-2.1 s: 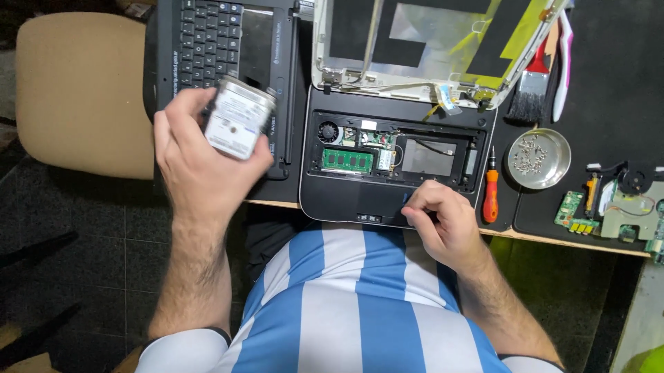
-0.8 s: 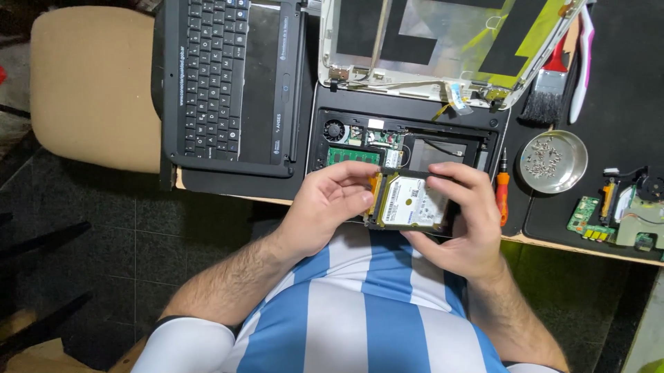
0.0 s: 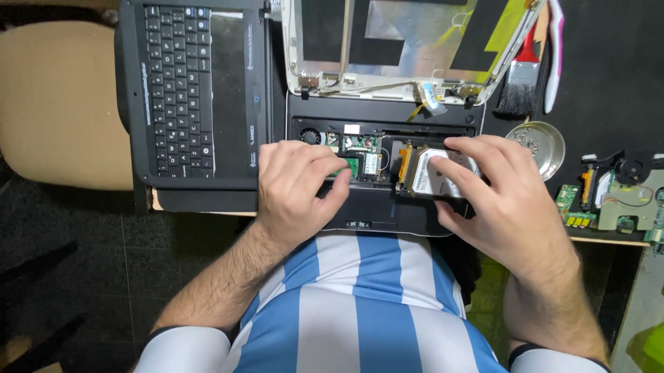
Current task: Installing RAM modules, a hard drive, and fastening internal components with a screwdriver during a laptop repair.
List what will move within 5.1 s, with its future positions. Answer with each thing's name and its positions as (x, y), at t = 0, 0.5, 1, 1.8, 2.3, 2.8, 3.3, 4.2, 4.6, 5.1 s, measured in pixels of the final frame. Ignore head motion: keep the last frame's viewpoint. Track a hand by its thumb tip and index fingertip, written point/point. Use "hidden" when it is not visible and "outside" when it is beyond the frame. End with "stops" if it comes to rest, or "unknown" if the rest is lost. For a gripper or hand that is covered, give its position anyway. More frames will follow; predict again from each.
2.5-inch hard drive with white label: (436, 173) (432, 169) (432, 168) (432, 167) (431, 168) (432, 166) (433, 166) (427, 162) stops
left hand: (347, 164)/(341, 168) (354, 168)/(343, 147) stops
right hand: (443, 193)/(440, 160) (440, 197)/(430, 158) (439, 198)/(429, 157) (444, 196)/(434, 160) (443, 195)/(433, 161) (444, 197)/(433, 157) (443, 197)/(433, 157) (439, 194)/(426, 152) stops

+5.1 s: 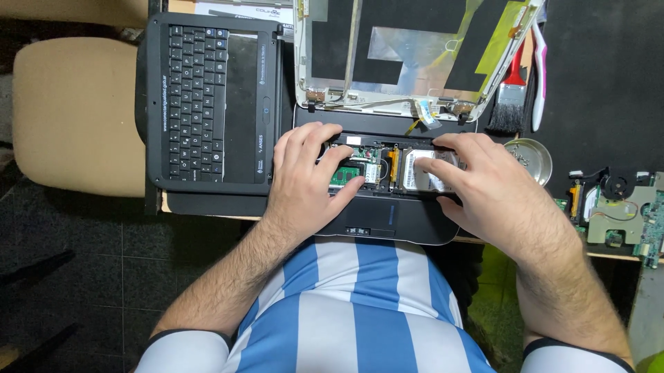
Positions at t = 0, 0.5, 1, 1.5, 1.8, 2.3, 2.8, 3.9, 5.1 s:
2.5-inch hard drive with white label: (425, 171) (424, 171) (421, 170) (419, 170) (418, 170) (416, 169) stops
right hand: (447, 201)/(422, 161) (449, 202)/(427, 159) (444, 201)/(422, 159) (444, 202)/(420, 160) (443, 201)/(421, 160) (440, 200)/(419, 160) (441, 201)/(418, 162) (438, 196)/(414, 166) (437, 201)/(408, 162)

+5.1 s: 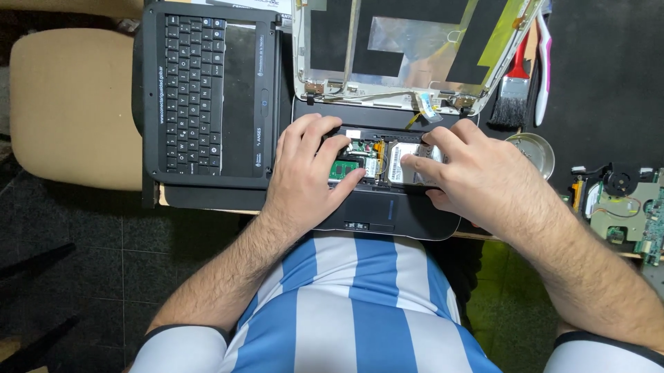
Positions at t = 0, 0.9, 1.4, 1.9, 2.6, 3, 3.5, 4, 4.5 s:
orange-handled screwdriver: hidden hidden hidden hidden (479, 191) (479, 195) (551, 223) (590, 193) (565, 171)
left hand: (360, 169)/(344, 140) (362, 173)/(346, 136) (362, 173)/(345, 138) (362, 172)/(345, 136) (412, 219)/(419, 176) (423, 221)/(431, 171) (347, 168)/(347, 166) (359, 174)/(336, 185) (357, 171)/(338, 182)
right hand: (437, 196)/(408, 157) (424, 189)/(418, 165) (417, 175)/(424, 173) (416, 174)/(418, 165) (476, 219)/(483, 220) (467, 212)/(482, 194) (584, 232)/(559, 222) (564, 183)/(615, 178) (542, 160)/(595, 154)

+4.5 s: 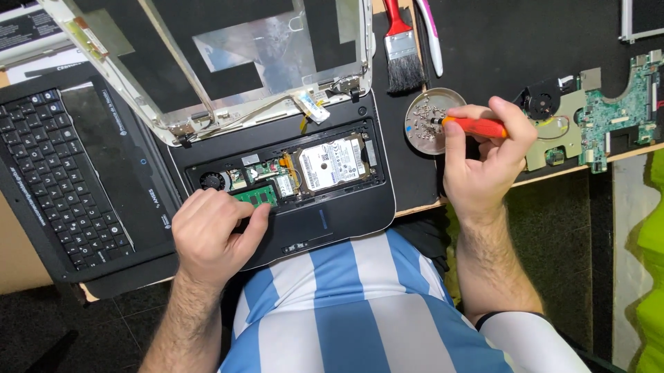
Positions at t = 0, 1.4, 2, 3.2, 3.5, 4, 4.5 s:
orange-handled screwdriver: (472, 126) (436, 176) (422, 175) (379, 180) (372, 181) (363, 181) (358, 180)
left hand: (268, 201)/(254, 218) (371, 209)/(362, 185) (371, 208)/(362, 182) (368, 211)/(361, 183) (365, 216)/(352, 193) stops
right hand: (451, 118)/(496, 97) (420, 173)/(459, 159) (400, 174)/(440, 162) (379, 175)/(377, 173) (373, 180)/(415, 194) (372, 176)/(398, 186) (395, 169)/(393, 185)

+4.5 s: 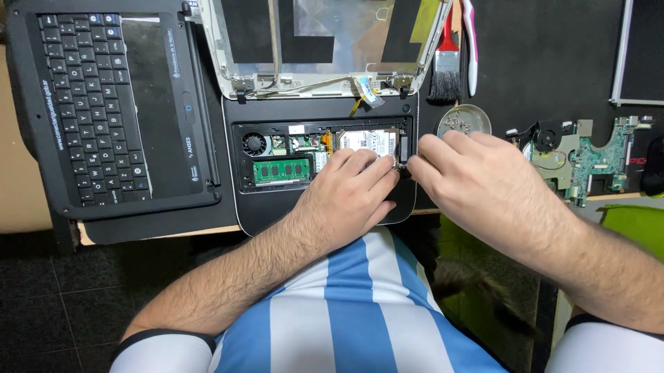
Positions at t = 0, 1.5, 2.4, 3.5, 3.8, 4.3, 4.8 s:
2.5-inch hard drive with white label: (367, 144) (370, 144) (390, 136) (391, 135) (391, 137) (398, 131) (398, 129)
orange-handled screwdriver: (406, 166) (406, 166) (517, 154) (528, 149) (527, 144) (478, 152) (473, 155)
left hand: (390, 203)/(389, 178) (392, 206)/(393, 177) (405, 164)/(400, 154) (407, 158)/(397, 153) (409, 159)/(398, 153) (413, 143)/(407, 134) (411, 138)/(403, 139)
right hand: (438, 163)/(435, 177) (439, 172)/(438, 173) (508, 140)/(517, 147) (529, 140)/(538, 146) (525, 133)/(536, 139) (485, 148)/(491, 148) (475, 152)/(485, 151)

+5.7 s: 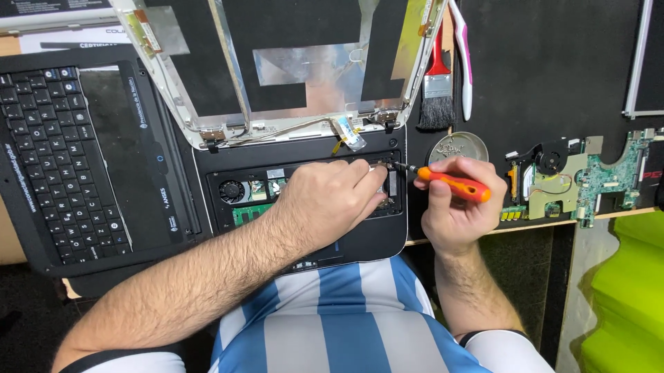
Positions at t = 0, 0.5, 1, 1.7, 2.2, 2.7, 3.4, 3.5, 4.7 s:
orange-handled screwdriver: (447, 181) (437, 183) (430, 181) (429, 184) (429, 177) (429, 178) (429, 177) (429, 177) (391, 168)
left hand: (382, 191)/(377, 174) (371, 186)/(377, 168) (372, 186)/(378, 167) (371, 185)/(377, 168) (372, 185)/(379, 166) (372, 185)/(376, 169) (371, 186)/(377, 167) (371, 186)/(377, 167) (364, 176)/(358, 188)
right hand: (437, 179)/(461, 165) (425, 177)/(451, 161) (416, 175)/(439, 159) (415, 178)/(439, 163) (414, 169)/(435, 148) (417, 172)/(439, 149) (416, 173)/(437, 149) (416, 173)/(438, 149) (428, 162)/(425, 182)

